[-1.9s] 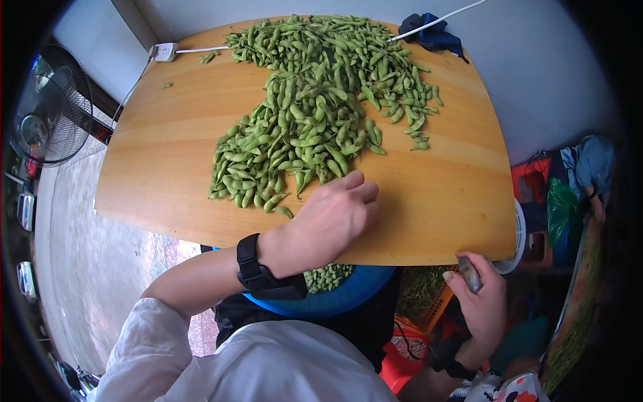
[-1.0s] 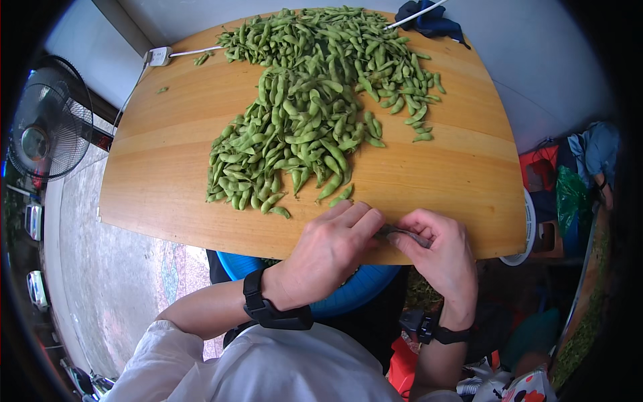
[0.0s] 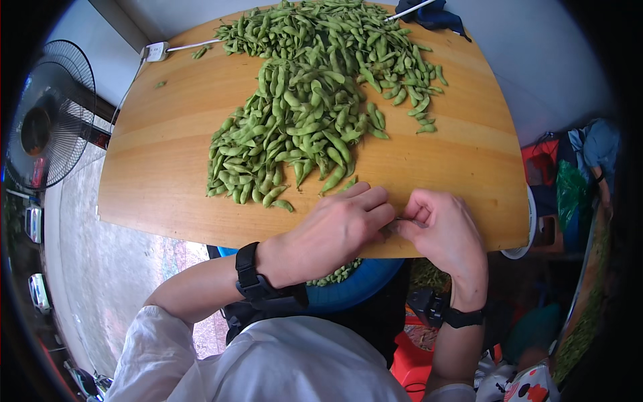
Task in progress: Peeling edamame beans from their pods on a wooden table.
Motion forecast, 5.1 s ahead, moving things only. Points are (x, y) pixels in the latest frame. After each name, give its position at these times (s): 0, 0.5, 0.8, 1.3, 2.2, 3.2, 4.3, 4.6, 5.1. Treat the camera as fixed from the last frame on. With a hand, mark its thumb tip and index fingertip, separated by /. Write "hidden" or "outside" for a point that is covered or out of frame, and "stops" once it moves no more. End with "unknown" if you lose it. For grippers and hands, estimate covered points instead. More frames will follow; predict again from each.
small metal blade: (404, 220) (411, 229) (431, 241) (412, 240) (491, 285) (395, 231) (395, 232) (394, 231) (405, 239)
left hand: (376, 239)/(378, 225) (372, 241)/(372, 229) (376, 247)/(374, 231) (377, 241)/(376, 225) (336, 273)/(336, 264) (350, 235)/(352, 225) (354, 246)/(353, 231) (354, 249)/(354, 232) (358, 254)/(360, 239)
right hand: (399, 227)/(410, 223) (399, 231)/(409, 227) (398, 246)/(409, 239) (388, 244)/(398, 233) (471, 287)/(477, 283) (385, 232)/(390, 227) (383, 234)/(393, 229) (371, 238)/(382, 223) (384, 245)/(392, 232)

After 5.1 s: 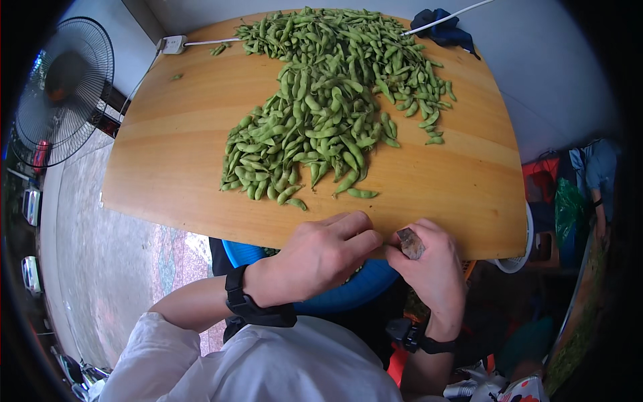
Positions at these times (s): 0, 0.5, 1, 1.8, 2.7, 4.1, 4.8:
small metal blade: (410, 243) (452, 267) (444, 250) (391, 235) (386, 233) (487, 284) (383, 212)
green edamame pod: (363, 193) (363, 193) (371, 214) hidden hidden hidden hidden
left hand: (366, 255)/(369, 241) (351, 268)/(352, 258) (359, 222)/(368, 210) (343, 253)/(358, 238) (350, 254)/(352, 244) (341, 206)/(352, 186) (351, 233)/(363, 205)
right hand: (390, 248)/(398, 237) (430, 269)/(435, 264) (433, 250)/(441, 237) (380, 237)/(390, 232) (380, 236)/(394, 233) (469, 287)/(478, 278) (376, 216)/(383, 212)

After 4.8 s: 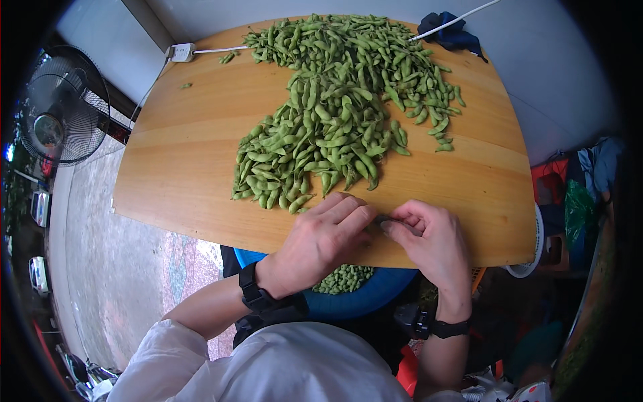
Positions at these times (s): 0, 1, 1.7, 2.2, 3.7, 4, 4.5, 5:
small metal blade: (393, 220) (388, 229) (403, 241) (384, 234) (506, 288) (430, 250) (407, 239) (395, 236)
green edamame pod: hidden (368, 235) (361, 229) (355, 226) (479, 286) hidden hidden hidden
left hand: (362, 242)/(373, 214) (365, 239)/(367, 225) (361, 245)/(359, 229) (359, 229)/(360, 212) (378, 243)/(388, 229) (359, 262)/(368, 246) stops
right hand: (386, 224)/(393, 221) (389, 224)/(402, 222) (373, 249)/(388, 237) (377, 240)/(388, 229) (484, 294)/(497, 278) (418, 255)/(426, 240) (396, 243)/(400, 235) (395, 243)/(409, 241)

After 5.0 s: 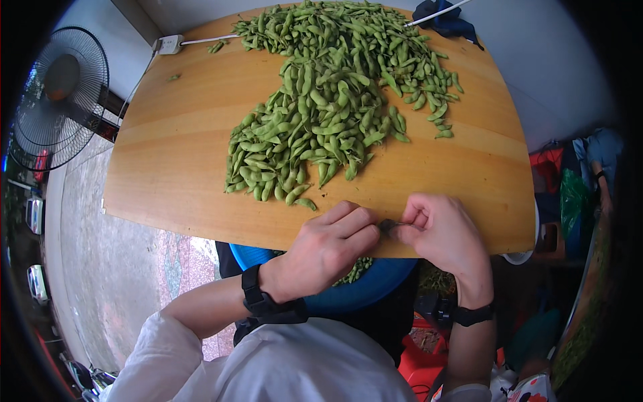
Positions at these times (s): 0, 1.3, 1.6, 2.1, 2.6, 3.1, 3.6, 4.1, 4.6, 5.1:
small metal blade: (396, 225) (400, 228) (403, 232) (402, 229) (403, 236) (407, 242) (410, 242) (409, 246) (412, 246) (496, 277)
green edamame pod: hidden hidden (368, 244) (371, 240) (372, 240) (373, 240) (375, 240) (381, 239) (376, 240) (466, 267)
left hand: (364, 250)/(371, 237) (371, 243)/(370, 229) (362, 250)/(365, 235) (366, 251)/(372, 231) (366, 250)/(370, 234) (370, 246)/(376, 228) (368, 243)/(373, 226) (371, 246)/(368, 230) (368, 243)/(369, 229) (371, 285)/(371, 269)
right hand: (395, 233)/(410, 230) (395, 232)/(407, 226) (394, 234)/(405, 232) (378, 241)/(385, 229) (378, 242)/(391, 234) (382, 245)/(392, 235) (383, 241)/(391, 236) (383, 242)/(391, 235) (384, 241)/(390, 238) (481, 272)/(480, 267)

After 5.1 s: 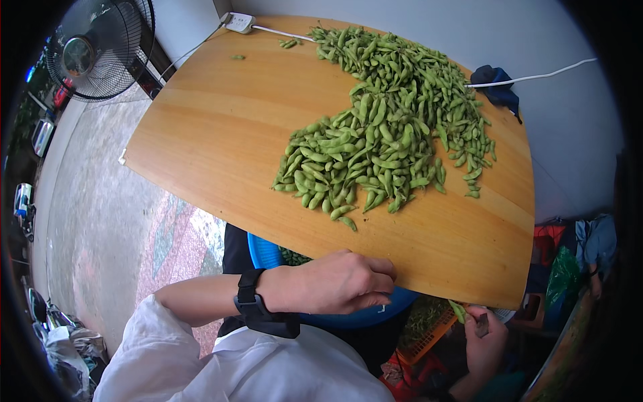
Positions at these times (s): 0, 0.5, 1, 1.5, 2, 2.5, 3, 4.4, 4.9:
small metal blade: (481, 325) (464, 306) (402, 264) (399, 261) (399, 259) (395, 258) (396, 266) (433, 287) (411, 256)
left hand: (383, 306)/(385, 293) (374, 218)/(381, 207) (365, 265)/(366, 249) (369, 266)/(364, 258) (367, 265)/(369, 256) (362, 267)/(364, 256) (360, 272)/(366, 252) (369, 253)/(377, 248) (372, 257)/(377, 248)
right hand: (470, 318)/(469, 313) (443, 302)/(451, 295) (391, 261)/(398, 256) (388, 260)/(395, 260) (387, 258)/(397, 260) (386, 258)/(397, 260) (374, 270)/(385, 256) (426, 288)/(430, 274) (400, 256)/(405, 249)

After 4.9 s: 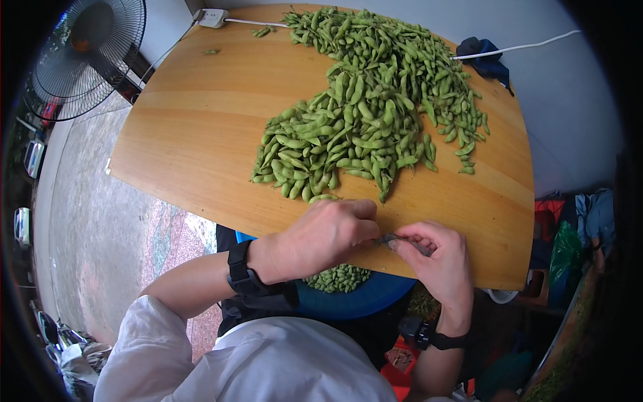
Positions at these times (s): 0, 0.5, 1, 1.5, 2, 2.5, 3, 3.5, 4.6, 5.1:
small metal blade: (406, 242) (411, 236) (405, 233) (414, 228) (408, 228) (405, 229) (410, 238) (407, 242) (462, 281) (479, 290)
left hand: (364, 245)/(368, 236) (359, 246)/(371, 238) (365, 243)/(365, 232) (356, 241)/(366, 235) (364, 241)/(374, 233) (361, 255)/(370, 243) (365, 248)/(374, 234) (372, 251)/(377, 232) (381, 268)/(386, 256) (321, 234)/(334, 215)
right hand: (394, 243)/(399, 234) (398, 236)/(402, 228) (394, 235)/(400, 229) (395, 234)/(399, 225) (394, 234)/(401, 227) (393, 232)/(399, 228) (391, 236)/(401, 229) (378, 246)/(390, 228) (439, 275)/(448, 267) (461, 295)/(473, 290)

